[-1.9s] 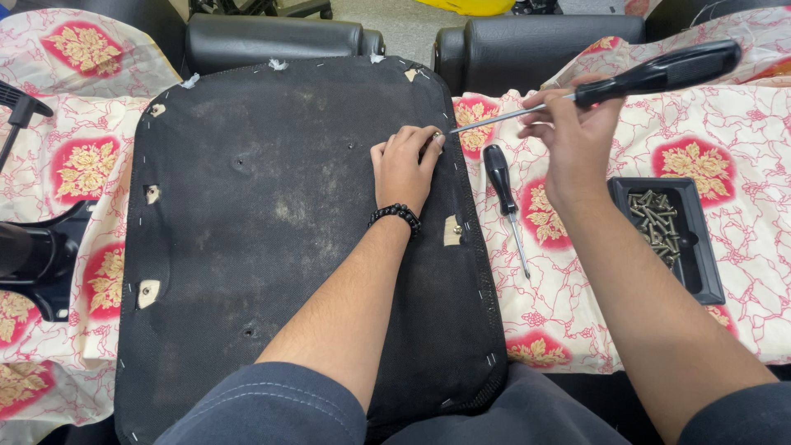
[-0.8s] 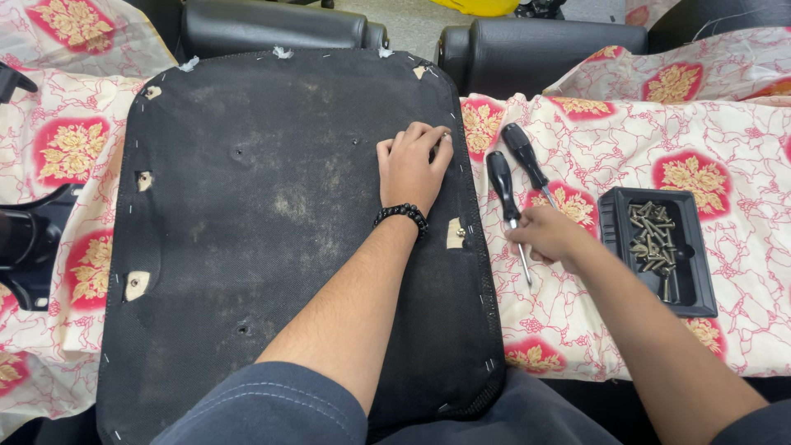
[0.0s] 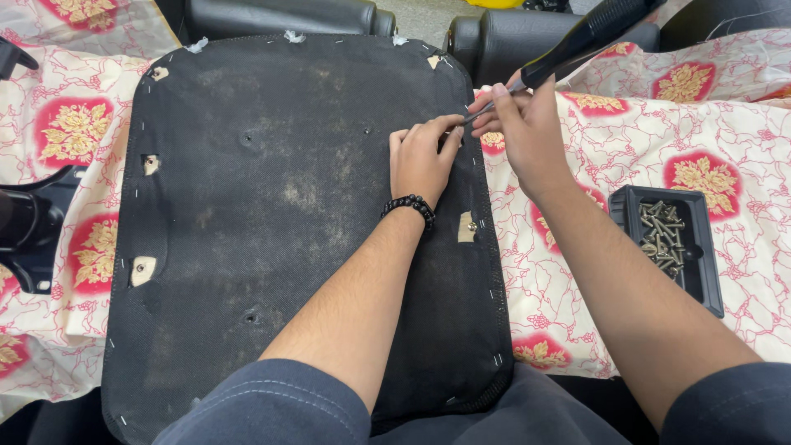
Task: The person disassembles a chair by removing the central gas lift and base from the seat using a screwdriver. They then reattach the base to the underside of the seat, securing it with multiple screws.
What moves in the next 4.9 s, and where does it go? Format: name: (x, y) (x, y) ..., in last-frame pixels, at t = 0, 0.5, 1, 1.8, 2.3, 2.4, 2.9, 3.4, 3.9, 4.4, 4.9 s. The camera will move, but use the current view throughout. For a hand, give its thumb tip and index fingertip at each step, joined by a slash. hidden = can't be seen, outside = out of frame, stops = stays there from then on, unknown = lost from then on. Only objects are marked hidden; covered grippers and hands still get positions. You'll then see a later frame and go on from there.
shorter black-handled screwdriver: (544, 69) (501, 65) (505, 74) (541, 103) (539, 66) (533, 65) (527, 64) (519, 64) (506, 73) (513, 82) (517, 86)
right hand: (500, 88)/(512, 81) (470, 95)/(468, 92) (463, 102)/(475, 100) (510, 138)/(508, 150) (502, 96)/(501, 92) (497, 97)/(496, 91) (489, 96)/(492, 88) (481, 97)/(486, 91) (474, 103)/(481, 93) (478, 109)/(483, 99) (481, 110)/(489, 98)

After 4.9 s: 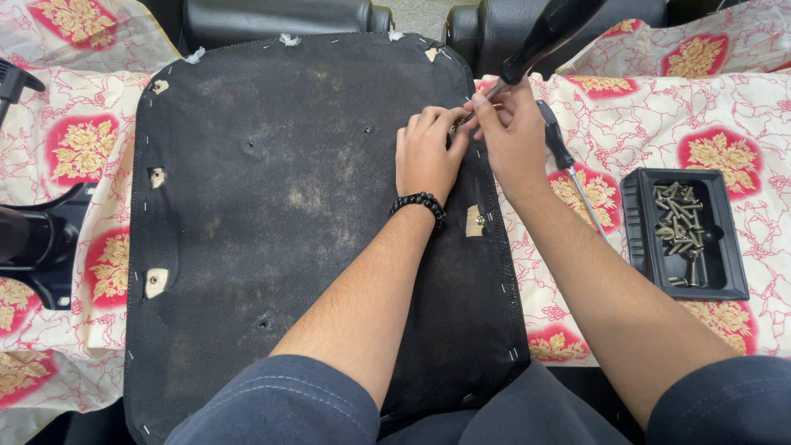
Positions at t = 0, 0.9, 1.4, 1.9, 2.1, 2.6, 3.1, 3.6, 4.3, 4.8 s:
shorter black-handled screwdriver: (513, 70) (499, 69) (492, 62) (478, 66) (499, 69) (504, 76) (490, 57) (498, 68) (492, 68) (505, 71)
right hand: (479, 97)/(487, 85) (462, 95)/(473, 96) (462, 103)/(466, 101) (450, 100)/(469, 107) (455, 97)/(469, 101) (482, 89)/(499, 52) (463, 63)/(477, 43) (468, 73)/(485, 55) (469, 76)/(473, 62) (474, 76)/(491, 59)

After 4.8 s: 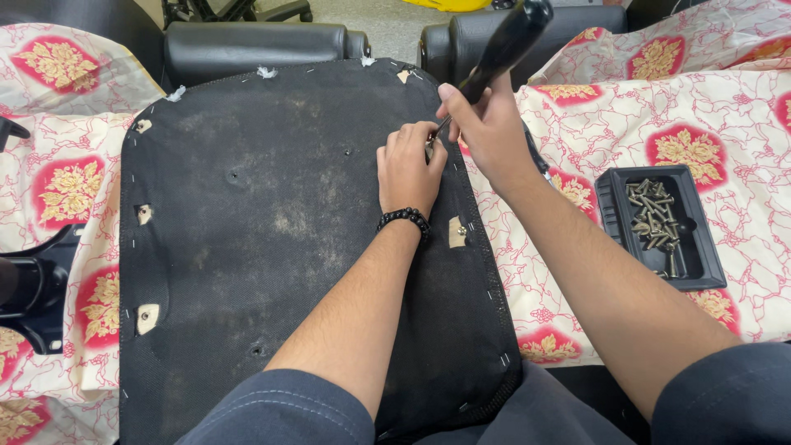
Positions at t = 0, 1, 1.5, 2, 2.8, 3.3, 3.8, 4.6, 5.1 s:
shorter black-handled screwdriver: (473, 87) (491, 101) (502, 164) stops
left hand: (439, 140)/(433, 132) (435, 138)/(436, 131) (431, 138)/(431, 119) (416, 133)/(414, 110) (401, 160)/(391, 134) stops
right hand: (446, 93)/(460, 76) (479, 94)/(488, 110) (496, 170)/(507, 143) (430, 132)/(442, 131) (437, 135)/(438, 126) (436, 135)/(444, 124) (432, 137)/(459, 136) (432, 134)/(450, 129) (430, 133)/(452, 129)

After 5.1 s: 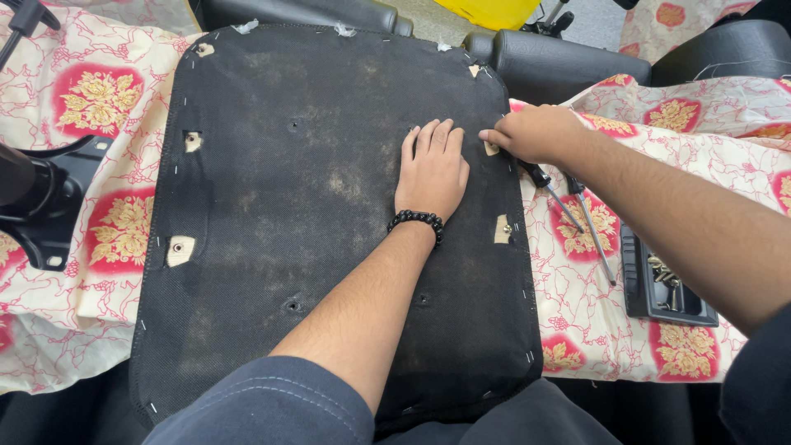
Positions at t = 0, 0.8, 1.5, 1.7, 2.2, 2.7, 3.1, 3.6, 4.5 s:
shorter black-handled screwdriver: (545, 184) (545, 184) (545, 184) (545, 184) (545, 184) (545, 184) (545, 184) (545, 184) (538, 200)
left hand: (462, 157)/(457, 131) (463, 157)/(461, 131) (464, 160)/(462, 132) (464, 159)/(461, 132) (463, 161)/(461, 133) (464, 159)/(461, 132) (495, 149)/(486, 132) (498, 147)/(511, 123) (497, 154)/(495, 142)
right hand: (486, 140)/(504, 142) (490, 134)/(507, 136) (488, 150)/(504, 139) (485, 142)/(508, 146) (490, 144)/(504, 147) (490, 142)/(504, 145) (494, 135)/(507, 142) (577, 207)/(577, 214) (534, 223)/(542, 230)

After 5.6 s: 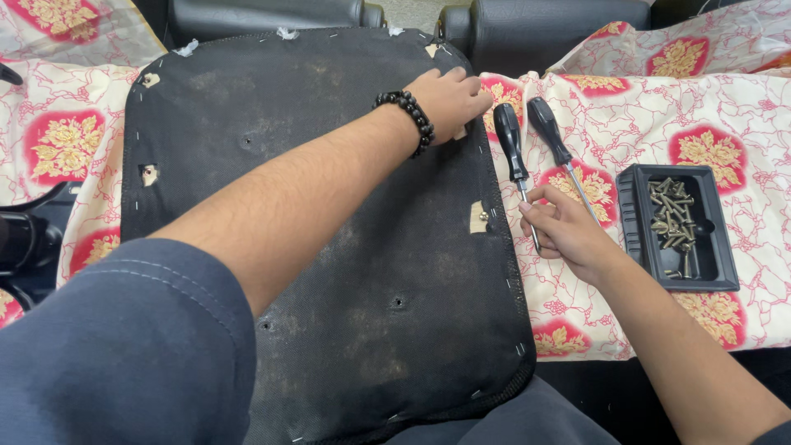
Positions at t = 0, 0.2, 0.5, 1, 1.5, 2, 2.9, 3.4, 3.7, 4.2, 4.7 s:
shorter black-handled screwdriver: (519, 177) (526, 176) (517, 172) (521, 185) (536, 195) (542, 203) (557, 206) stops
left hand: (466, 130)/(477, 99) (469, 124)/(450, 112) (472, 118)/(461, 93) (466, 117)/(462, 101) (454, 125)/(452, 104) (439, 135)/(434, 110) (440, 120)/(425, 111) (441, 117)/(426, 107) (434, 127)/(438, 103) (608, 216)/(633, 183) (629, 253)/(639, 220)
right hand: (523, 205)/(526, 210) (526, 205)/(529, 207) (520, 205)/(521, 206) (519, 215)/(524, 215) (532, 221)/(536, 222) (539, 230)/(546, 227) (594, 212)/(587, 215) (667, 199)/(669, 195) (647, 214)/(652, 209) (666, 225)/(662, 216) (656, 233)/(664, 219)

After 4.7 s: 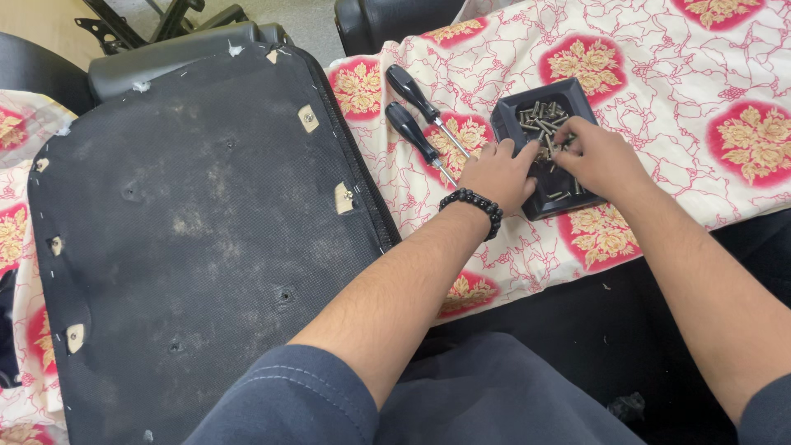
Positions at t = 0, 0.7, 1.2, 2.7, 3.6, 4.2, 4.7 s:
black chair seat cushion: (214, 235) (214, 235) (214, 235) (214, 235) (248, 236) (228, 238) (221, 240)
metal screw: hidden (525, 131) (570, 124) (546, 94) (258, 193) (378, 141) (382, 145)
left hand: (530, 185)/(534, 152) (520, 128)/(511, 126) (490, 145)/(490, 142) (374, 111)/(381, 104) (90, 269)/(95, 268) (89, 282)/(92, 271) (80, 283)/(87, 267)
right hand: (557, 159)/(563, 144) (533, 137)/(532, 131) (574, 121)/(571, 116) (542, 98)/(541, 90) (258, 179)/(270, 181) (382, 127)/(393, 145) (388, 127)/(397, 144)

